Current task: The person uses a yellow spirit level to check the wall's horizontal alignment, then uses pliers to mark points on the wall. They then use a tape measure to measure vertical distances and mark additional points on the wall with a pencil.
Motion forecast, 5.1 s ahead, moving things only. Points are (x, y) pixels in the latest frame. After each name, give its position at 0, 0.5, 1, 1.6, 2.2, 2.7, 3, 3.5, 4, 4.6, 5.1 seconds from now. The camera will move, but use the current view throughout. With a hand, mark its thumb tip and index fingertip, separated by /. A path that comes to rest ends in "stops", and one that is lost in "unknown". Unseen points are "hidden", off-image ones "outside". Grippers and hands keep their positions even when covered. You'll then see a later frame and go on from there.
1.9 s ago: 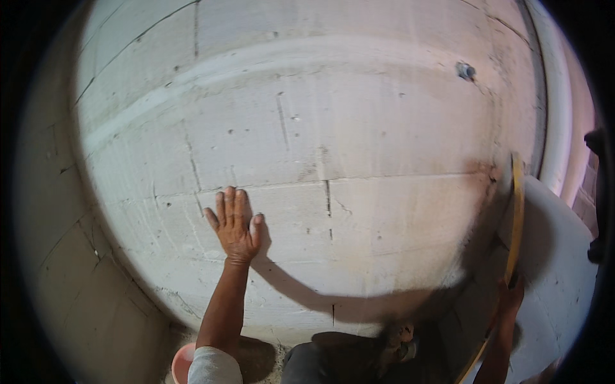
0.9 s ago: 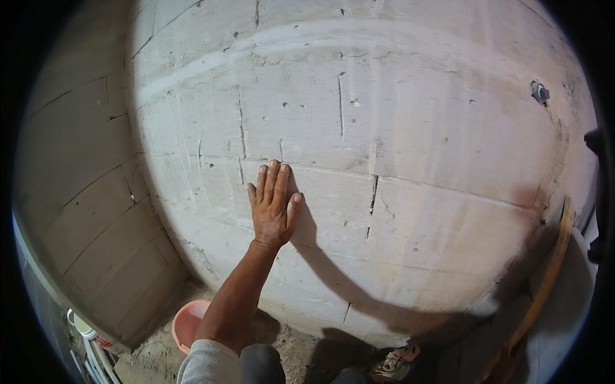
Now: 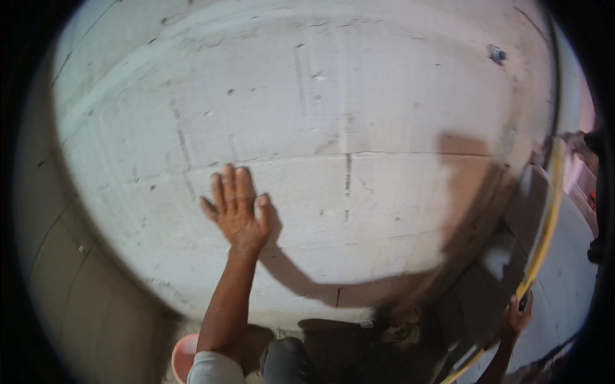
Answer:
yellow spirit level: (528, 280) (503, 264) (502, 262) (442, 315) stops
red-handled pliers: hidden hidden hidden (314, 284) (278, 366) (229, 202) (238, 188) (238, 184) (257, 177) (262, 184) (293, 172)
right hand: (515, 298)/(525, 285) (494, 270)/(504, 263) (498, 274)/(509, 265) (345, 253)/(343, 251) (298, 365)/(294, 363) (285, 215)/(299, 195) (303, 207)/(313, 191) (301, 201)/(317, 190) (316, 189)/(329, 186) (312, 202)/(329, 192) (328, 195)/(341, 189)

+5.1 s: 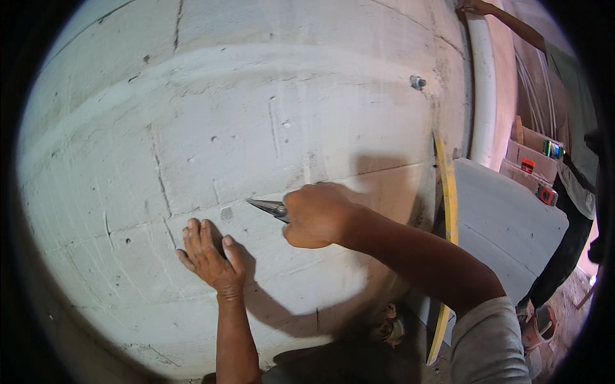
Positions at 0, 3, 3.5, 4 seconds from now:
red-handled pliers: (280, 209) outside outside hidden
right hand: (296, 227)/(303, 221) (479, 363)/(483, 366) (572, 243)/(580, 231) (537, 224)/(545, 208)

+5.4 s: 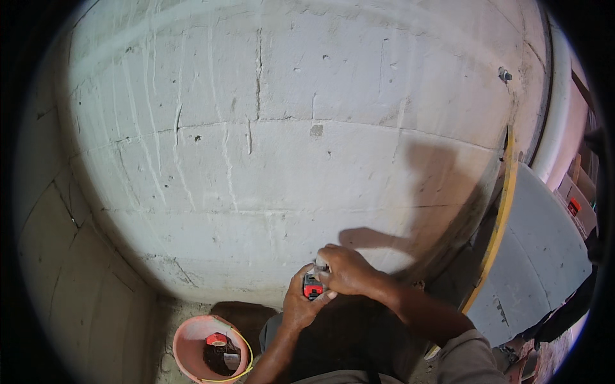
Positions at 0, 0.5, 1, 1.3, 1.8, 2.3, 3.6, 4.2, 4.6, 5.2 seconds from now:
red and black tape measure with yellow blade: (312, 285) (312, 293) (307, 278) (307, 276) (313, 274) stops
left hand: (331, 291)/(309, 266) (308, 274)/(310, 277) (304, 260)/(307, 262) (304, 257)/(307, 261) (309, 254)/(313, 259) (312, 252)/(315, 258) stops
right hand: (318, 276)/(323, 264) (322, 133)/(332, 130) (320, 127)/(328, 124) stops

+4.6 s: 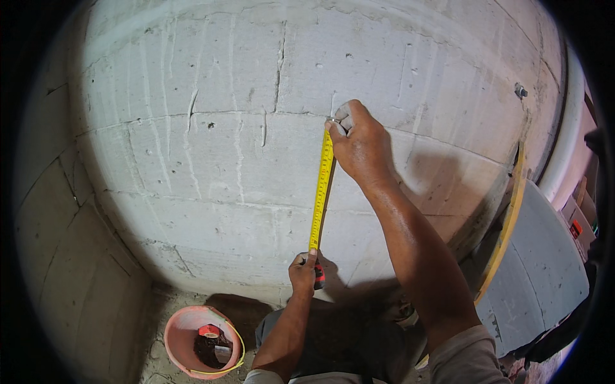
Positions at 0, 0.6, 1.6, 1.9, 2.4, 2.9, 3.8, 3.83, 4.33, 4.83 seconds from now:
red and black tape measure with yellow blade: (317, 276) (317, 274) (312, 276) (313, 276) (313, 275) (324, 268) (306, 279) (305, 279) (302, 275) (299, 274)
left hand: (313, 249)/(316, 258) (313, 250)/(315, 260) (313, 248)/(315, 259) (314, 248)/(316, 257) (318, 246)/(319, 258) (319, 244)/(321, 256) (302, 252)/(303, 261) (302, 252)/(302, 261) (297, 247)/(299, 256) (295, 245)/(298, 254)
right hand: (331, 121)/(341, 121) (331, 122)/(340, 121) (336, 122)/(345, 117) (335, 126)/(347, 122) (340, 128)/(349, 116) (375, 256)/(382, 229) (344, 354)/(351, 346) stops

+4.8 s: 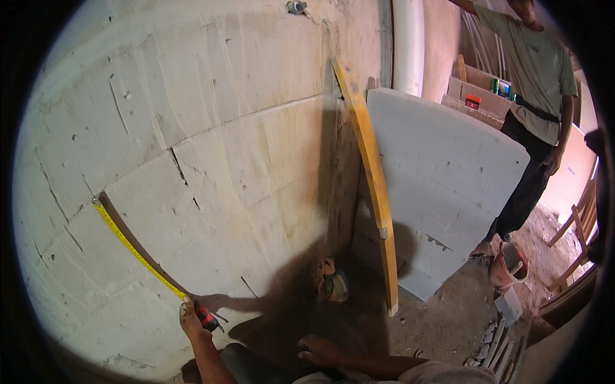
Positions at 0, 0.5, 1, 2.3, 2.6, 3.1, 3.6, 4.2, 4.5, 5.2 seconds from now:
red and black tape measure with yellow blade: (206, 318) (202, 318) (202, 317) (209, 316) (208, 315) (211, 314) (213, 313) (219, 306) (221, 302) (206, 315)
left hand: (183, 297)/(193, 301) (181, 297)/(190, 300) (181, 296)/(190, 300) (188, 296)/(195, 303) (190, 295)/(197, 303) (191, 294)/(199, 300) (193, 292)/(200, 299) (197, 285)/(206, 294) (200, 286)/(209, 294) (201, 290)/(207, 297)
right hand: (299, 356)/(300, 344) (301, 357)/(300, 346) (299, 357)/(298, 345) (304, 356)/(304, 344) (318, 327)/(320, 315) (324, 324)/(326, 314) (292, 331)/(292, 319) (311, 322)/(310, 314) (296, 327)/(294, 319) (158, 242)/(178, 244)

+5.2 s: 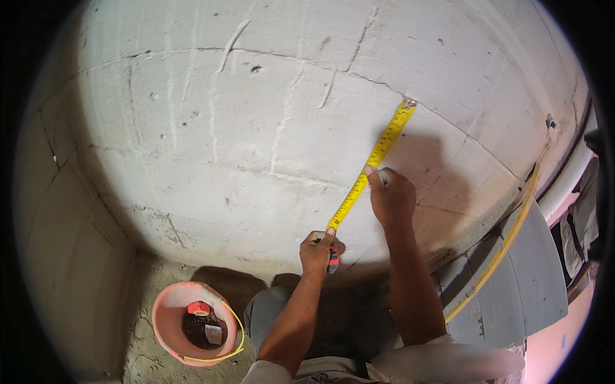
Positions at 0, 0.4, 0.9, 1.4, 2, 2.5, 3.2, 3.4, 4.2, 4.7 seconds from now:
red and black tape measure with yellow blade: (332, 257) (332, 256) (326, 253) (331, 253) (339, 254) (322, 250) (333, 255) (333, 255) (341, 245) (338, 261)
long metal nail: hidden hidden hidden hidden hidden hidden (322, 208) (334, 202) (346, 184) (344, 185)
left hand: (332, 230)/(332, 240) (332, 235)/(326, 244) (245, 279)/(243, 277) (192, 323)/(186, 319) (198, 325)/(191, 327) (182, 323)/(181, 327) (307, 222)/(297, 224) (322, 216)/(313, 216) (341, 199)/(341, 195) (341, 203)/(336, 192)
right hand: (367, 170)/(378, 187) (367, 169)/(379, 187) (391, 163)/(392, 170) (401, 167)/(402, 163) (420, 172)/(416, 167) (373, 170)/(379, 184) (358, 166)/(373, 186) stops

